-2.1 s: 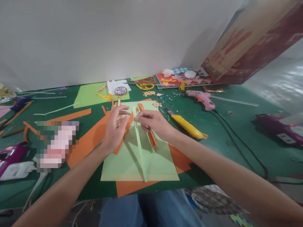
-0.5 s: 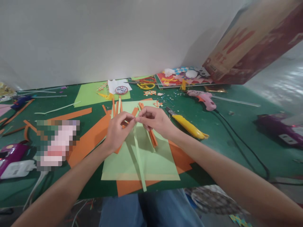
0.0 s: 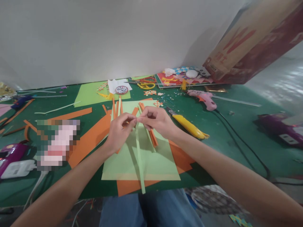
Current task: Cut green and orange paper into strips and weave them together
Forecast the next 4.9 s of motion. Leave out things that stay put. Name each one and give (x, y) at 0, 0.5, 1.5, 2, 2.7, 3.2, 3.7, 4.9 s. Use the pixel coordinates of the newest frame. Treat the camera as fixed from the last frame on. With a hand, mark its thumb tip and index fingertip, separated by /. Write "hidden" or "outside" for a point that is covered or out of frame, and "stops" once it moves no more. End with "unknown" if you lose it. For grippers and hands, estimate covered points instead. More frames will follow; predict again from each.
folded light green paper strip: (139, 154) (137, 154) (133, 156) (133, 156) (134, 156) (133, 156) (130, 156) (121, 152)
right hand: (136, 118)/(143, 122) (137, 117)/(138, 114) (137, 118)/(141, 118) (135, 119)/(140, 120) (135, 121)/(140, 121) (137, 119)/(137, 119) (135, 120)/(139, 119) (140, 124)/(139, 122)

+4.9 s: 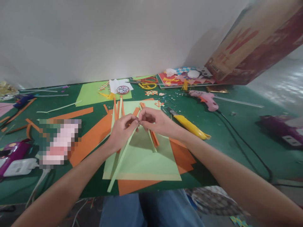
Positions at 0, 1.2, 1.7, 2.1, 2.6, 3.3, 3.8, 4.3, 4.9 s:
folded light green paper strip: (123, 151) (120, 152) (126, 153) (141, 154) (134, 152) (121, 150) (122, 151) (126, 149) (126, 151)
left hand: (138, 120)/(139, 125) (139, 120)/(139, 126) (138, 119)/(139, 126) (140, 119)/(140, 123) (141, 118)/(148, 124) (140, 117)/(140, 128) (141, 118)/(141, 127) (137, 114)/(138, 119) (139, 116)/(138, 123)
right hand: (141, 123)/(141, 121) (136, 121)/(142, 121) (137, 120)/(141, 118) (138, 117)/(142, 118) (141, 115)/(145, 119) (139, 121)/(140, 119) (138, 123)/(140, 120) (139, 117)/(137, 114) (137, 119)/(143, 121)

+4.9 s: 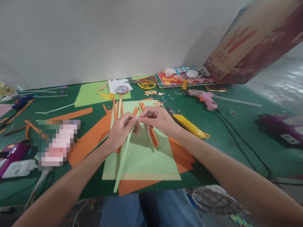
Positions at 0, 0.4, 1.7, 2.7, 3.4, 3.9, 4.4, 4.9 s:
folded light green paper strip: (125, 151) (126, 153) (146, 155) (147, 155) (132, 155) (136, 155) (140, 147) (144, 133)
left hand: (138, 116)/(138, 124) (138, 118)/(139, 125) (139, 121)/(138, 123) (140, 121)/(141, 125) (146, 122)/(148, 131) (147, 126)/(144, 136) (148, 128)/(140, 141) (150, 132)/(142, 143)
right hand: (136, 119)/(142, 121) (136, 119)/(142, 120) (136, 121)/(142, 121) (139, 119)/(145, 119) (141, 121)/(146, 121) (142, 119)/(147, 118) (145, 113)/(151, 113) (154, 102)/(161, 102)

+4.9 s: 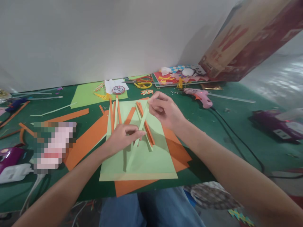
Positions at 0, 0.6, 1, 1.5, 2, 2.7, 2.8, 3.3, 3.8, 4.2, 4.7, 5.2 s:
folded light green paper strip: (139, 133) (144, 110) (142, 102) (148, 117) (149, 122) (149, 127) (149, 127) (149, 127) (149, 127) (149, 127) hidden hidden
wide orange paper strip: (129, 118) (129, 118) (129, 118) (129, 118) (129, 118) (129, 118) (124, 127) (140, 130) stops
long orange paper strip: hidden hidden hidden hidden hidden hidden hidden (128, 125) (139, 119) (137, 120) (139, 117) (142, 115)
bunch of orange and green paper strips: (114, 114) (114, 114) (114, 114) (114, 114) (114, 114) (113, 110) (114, 111) (116, 115) (113, 110) (113, 110) (111, 109) (114, 114)
left hand: (146, 132)/(138, 143) (144, 131)/(138, 142) (141, 125)/(135, 137) (125, 122)/(126, 122) (123, 121)/(126, 123) (121, 118)/(125, 117) (126, 119)/(129, 119) (116, 111)/(116, 109) (125, 121)/(130, 120) (129, 122)/(132, 123) (116, 110)/(122, 109) (132, 123)/(140, 125)
right hand: (149, 102)/(156, 102) (167, 80)/(170, 92) (138, 110)/(146, 117) (148, 116)/(156, 118) (143, 115)/(148, 121) (139, 120)/(142, 126) (136, 118)/(140, 125) (140, 102)/(151, 112) (135, 110)/(149, 119) (149, 95)/(157, 107) (138, 113)/(139, 119) (146, 112)/(147, 115)

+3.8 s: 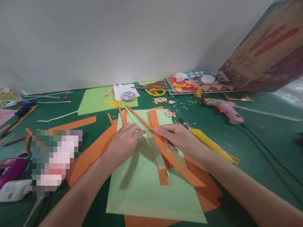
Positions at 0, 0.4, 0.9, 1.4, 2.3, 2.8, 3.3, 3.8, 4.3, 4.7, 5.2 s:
wide orange paper strip: (158, 148) (158, 148) (158, 148) (158, 148) (155, 157) (151, 157) (137, 153) (125, 152) (121, 151) (115, 156) hidden
long orange paper strip: (159, 139) (154, 137) (154, 131) (158, 129) hidden hidden (161, 126) (161, 125) (162, 122) (149, 127) (144, 131)
bunch of folded orange paper strips: (162, 142) (162, 142) (162, 142) (162, 142) (166, 148) (162, 146) (160, 134) (158, 135) (163, 134) (154, 139) (160, 154)
bunch of orange and green paper strips: (124, 121) (124, 122) (123, 121) (125, 126) (125, 126) (125, 126) (125, 121) (124, 120) (123, 120) (120, 121) (114, 133)
left hand: (138, 135)/(144, 134) (143, 137)/(146, 137) (129, 124)/(136, 124) (151, 145)/(160, 147) (158, 150)/(162, 142) (153, 146)/(149, 149) (136, 138)/(141, 127) (128, 133)/(135, 121) (125, 128)/(126, 117) (119, 128)/(125, 116) (132, 134)/(140, 129)
right hand: (154, 127)/(171, 140) (171, 108)/(181, 124) (154, 128)/(154, 133) (163, 126)/(164, 130) (161, 132)/(163, 136) (156, 138)/(156, 137) (164, 138)/(153, 126) (159, 135)/(152, 119) (165, 132)/(156, 116) (152, 137)/(146, 124) (155, 139)/(154, 141)

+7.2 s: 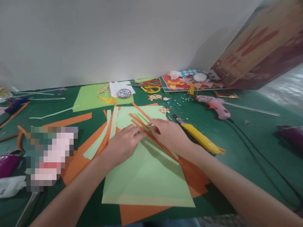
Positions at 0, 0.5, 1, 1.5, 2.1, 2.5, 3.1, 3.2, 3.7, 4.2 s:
yellow utility knife: (199, 136) (199, 136) (199, 136) (199, 136) (199, 136) (199, 136) (199, 136) (197, 135) (189, 130) (191, 128)
bunch of folded orange paper strips: (154, 137) (149, 131) (154, 138) (154, 138) (154, 138) (147, 129) (157, 137) (156, 132) stops
folded light green paper strip: (154, 143) (149, 140) (144, 149) (144, 149) (143, 151) (141, 153) (141, 151) (136, 145) (133, 141) (133, 140)
left hand: (138, 137)/(145, 137) (136, 133)/(139, 135) (136, 135)/(138, 138) (138, 140)/(138, 139) (149, 163)/(144, 147) (152, 169)/(143, 148) (148, 164)/(143, 145) (144, 158)/(140, 141) (137, 154)/(138, 154) (140, 166)/(137, 152)
right hand: (154, 128)/(149, 127) (148, 136)/(150, 140) (148, 143)/(143, 144) (160, 168)/(154, 167) (158, 166)/(155, 169) (147, 142)/(139, 137) (146, 115)/(137, 110) (159, 109)/(151, 104) (188, 133)/(184, 125) (190, 133)/(184, 121)

